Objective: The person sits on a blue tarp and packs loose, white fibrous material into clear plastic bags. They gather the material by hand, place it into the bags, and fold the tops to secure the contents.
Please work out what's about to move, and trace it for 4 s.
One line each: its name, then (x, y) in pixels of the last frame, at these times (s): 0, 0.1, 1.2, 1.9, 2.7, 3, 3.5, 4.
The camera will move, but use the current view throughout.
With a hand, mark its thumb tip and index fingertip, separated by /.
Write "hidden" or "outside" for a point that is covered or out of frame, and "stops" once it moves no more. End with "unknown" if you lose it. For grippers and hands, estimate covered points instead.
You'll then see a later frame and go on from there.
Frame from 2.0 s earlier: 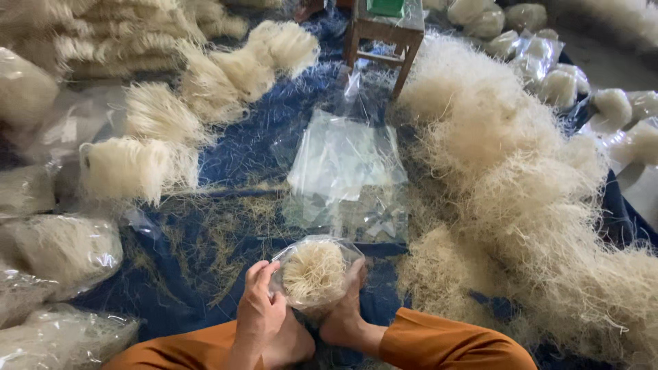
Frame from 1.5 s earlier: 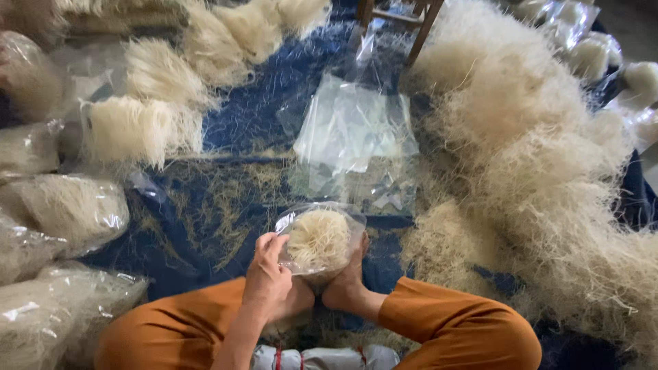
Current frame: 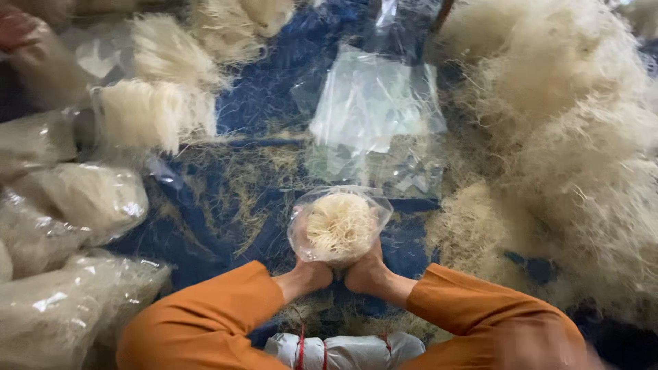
clear plastic bag of white noodle-like fibers: (339, 226) (339, 226) (342, 206) (347, 215) (349, 223) (344, 226) (337, 182) (340, 193)
left hand: (314, 234)/(329, 226) (303, 230)/(314, 222) (324, 194)/(330, 190) (325, 189)/(323, 194) (344, 183)/(358, 201) (346, 184)/(342, 194) (352, 190)/(349, 169) (332, 170)/(339, 169)
right hand: (367, 221)/(346, 218) (378, 206)/(360, 202) (386, 186)/(391, 189) (375, 196)/(366, 190) (373, 192)/(366, 190) (366, 178)/(359, 197) (359, 173)/(357, 189) (332, 205)/(328, 184)

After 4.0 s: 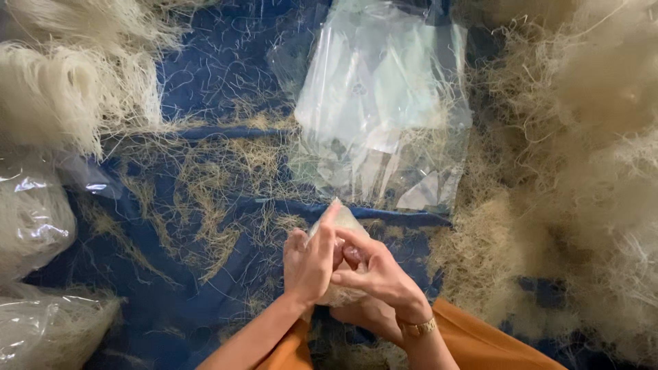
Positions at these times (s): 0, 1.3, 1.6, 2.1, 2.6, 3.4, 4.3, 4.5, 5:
clear plastic bag of white noodle-like fibers: (338, 252) (355, 247) (354, 252) (344, 251) (349, 251) (351, 249) (324, 252) (325, 251) (330, 250)
left hand: (329, 231)/(337, 207) (372, 256)/(385, 265) (357, 247)/(367, 259) (364, 241)/(383, 233) (364, 278)/(390, 236) (371, 236)/(376, 253) (315, 271)/(318, 247) (316, 268)/(321, 249) (329, 252)/(324, 262)
right hand: (329, 278)/(322, 235) (393, 295)/(392, 232) (410, 255)/(408, 258) (378, 266)/(369, 272) (386, 260)/(396, 262) (388, 245)/(389, 249) (329, 250)/(322, 230) (328, 244)/(318, 232) (336, 244)/(326, 239)

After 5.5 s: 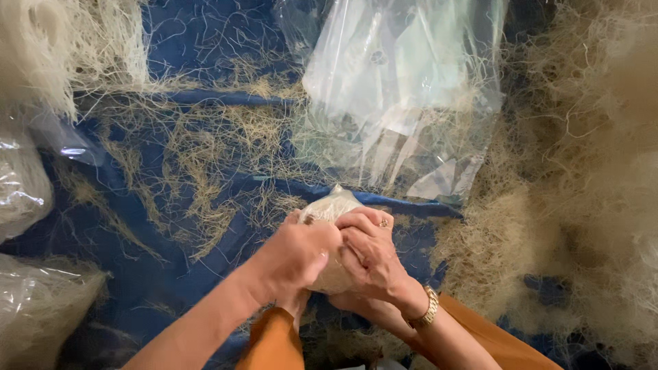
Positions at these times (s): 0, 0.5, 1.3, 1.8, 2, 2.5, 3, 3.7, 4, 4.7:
clear plastic bag of white noodle-like fibers: (334, 242) (344, 242) (347, 236) (323, 253) (316, 246) (324, 249) (332, 258) (335, 251) (331, 270) (329, 275)
left hand: (331, 254)/(327, 242) (355, 255)/(355, 245) (368, 286)/(350, 304) (306, 289)/(301, 316) (306, 284)/(301, 313) (297, 263)/(290, 270) (321, 285)/(319, 283) (342, 269)/(342, 273) (328, 298)/(299, 312) (317, 282)/(295, 309)
right hand: (340, 248)/(338, 250) (366, 242)/(347, 243) (370, 235)/(372, 239) (358, 238)/(332, 213) (322, 245)/(311, 250) (376, 255)/(375, 250) (343, 253)/(341, 228) (336, 274)/(321, 262) (375, 269)/(377, 281) (349, 263)/(348, 275)

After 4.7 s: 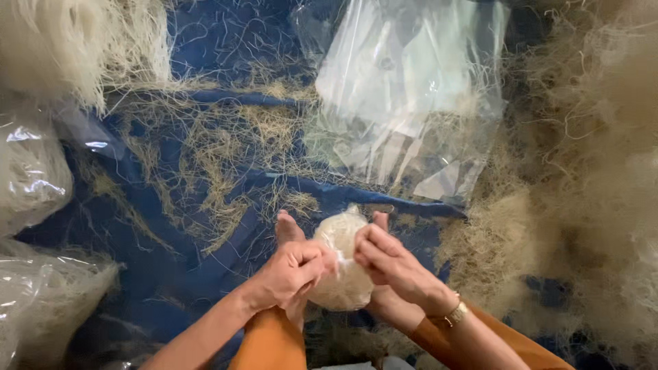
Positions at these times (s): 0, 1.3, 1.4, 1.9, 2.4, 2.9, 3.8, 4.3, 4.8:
clear plastic bag of white noodle-like fibers: (341, 259) (353, 255) (354, 256) (354, 254) (356, 256) (353, 255) (352, 254) (350, 251) (304, 248)
left hand: (329, 266)/(308, 290) (352, 247)/(357, 253) (360, 248)/(346, 255) (366, 257)/(361, 249) (363, 273)/(358, 262) (359, 270)/(364, 264) (355, 270)/(350, 279) (291, 223)/(288, 208) (296, 262)/(281, 246)
right hand: (360, 247)/(360, 259) (361, 252)/(352, 251) (364, 247)/(359, 254) (357, 249)/(355, 258) (364, 261)/(367, 272) (357, 258)/(376, 263) (367, 252)/(375, 259) (412, 228)/(414, 206) (303, 266)/(320, 224)

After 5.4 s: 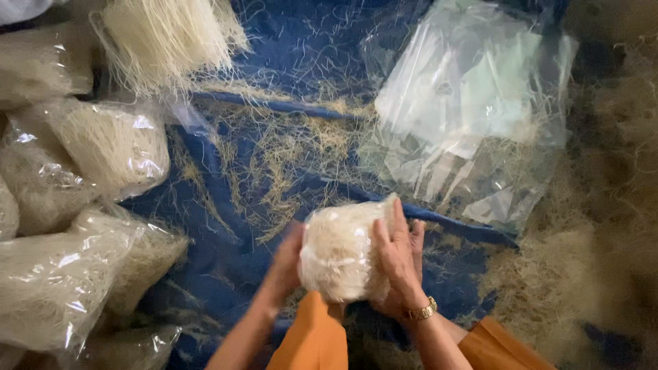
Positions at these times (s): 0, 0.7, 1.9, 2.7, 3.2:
clear plastic bag of white noodle-like fibers: (347, 251) (420, 256) (374, 248) (323, 229) outside
left hand: (304, 229)/(325, 229) (413, 222)/(396, 195) (332, 304)/(363, 266) (309, 247)/(303, 229) outside
right hand: (374, 224)/(394, 204) (420, 256)/(402, 257) (476, 293)/(451, 206) (357, 282)/(365, 239) unknown

